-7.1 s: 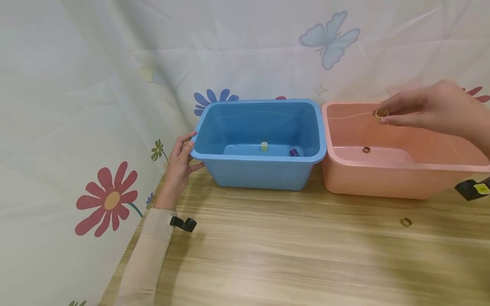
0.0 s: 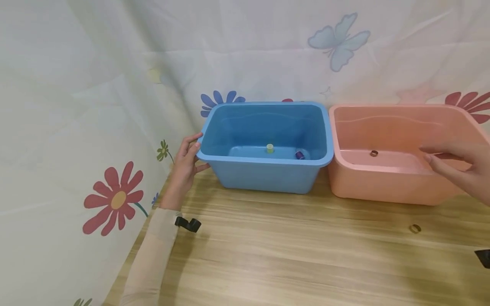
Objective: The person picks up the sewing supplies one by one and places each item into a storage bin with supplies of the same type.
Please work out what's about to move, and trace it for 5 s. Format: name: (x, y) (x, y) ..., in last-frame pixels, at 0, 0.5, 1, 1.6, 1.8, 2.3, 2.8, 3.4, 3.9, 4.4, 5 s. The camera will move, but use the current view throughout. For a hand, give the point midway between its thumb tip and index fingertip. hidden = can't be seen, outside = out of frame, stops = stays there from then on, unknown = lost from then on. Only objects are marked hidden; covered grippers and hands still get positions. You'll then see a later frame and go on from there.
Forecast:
gold ring thimble: (414, 229) (414, 229) (414, 229) (414, 229) (414, 229) (414, 229) (415, 227) (416, 227) (417, 228) (414, 221) (413, 211)
right hand: (412, 151) (413, 171) (410, 193) (406, 216) (404, 219) (404, 226) (405, 226) (404, 225) (404, 225) (404, 218) (399, 211)

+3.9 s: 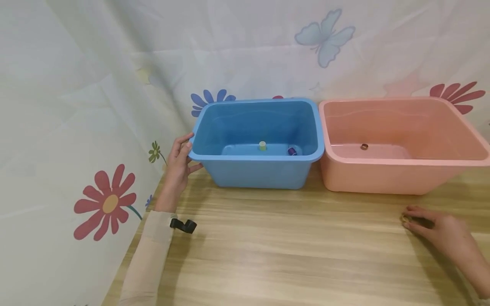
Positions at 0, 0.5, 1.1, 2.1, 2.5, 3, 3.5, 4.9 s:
gold ring thimble: (405, 218) (403, 212) (401, 202) (403, 194) (407, 190) (410, 183) (415, 176) (413, 134)
right hand: (394, 216) (394, 209) (389, 202) (391, 194) (395, 189) (398, 181) (402, 174) (402, 133)

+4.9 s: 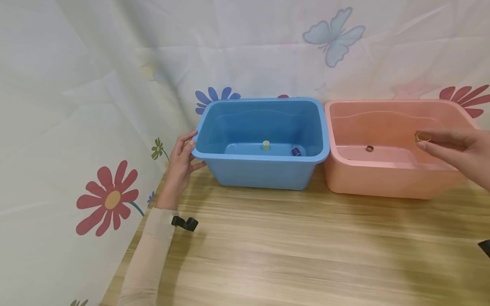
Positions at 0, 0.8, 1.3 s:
gold ring thimble: (423, 137) (427, 106) hidden
right hand: (411, 136) (417, 106) unknown

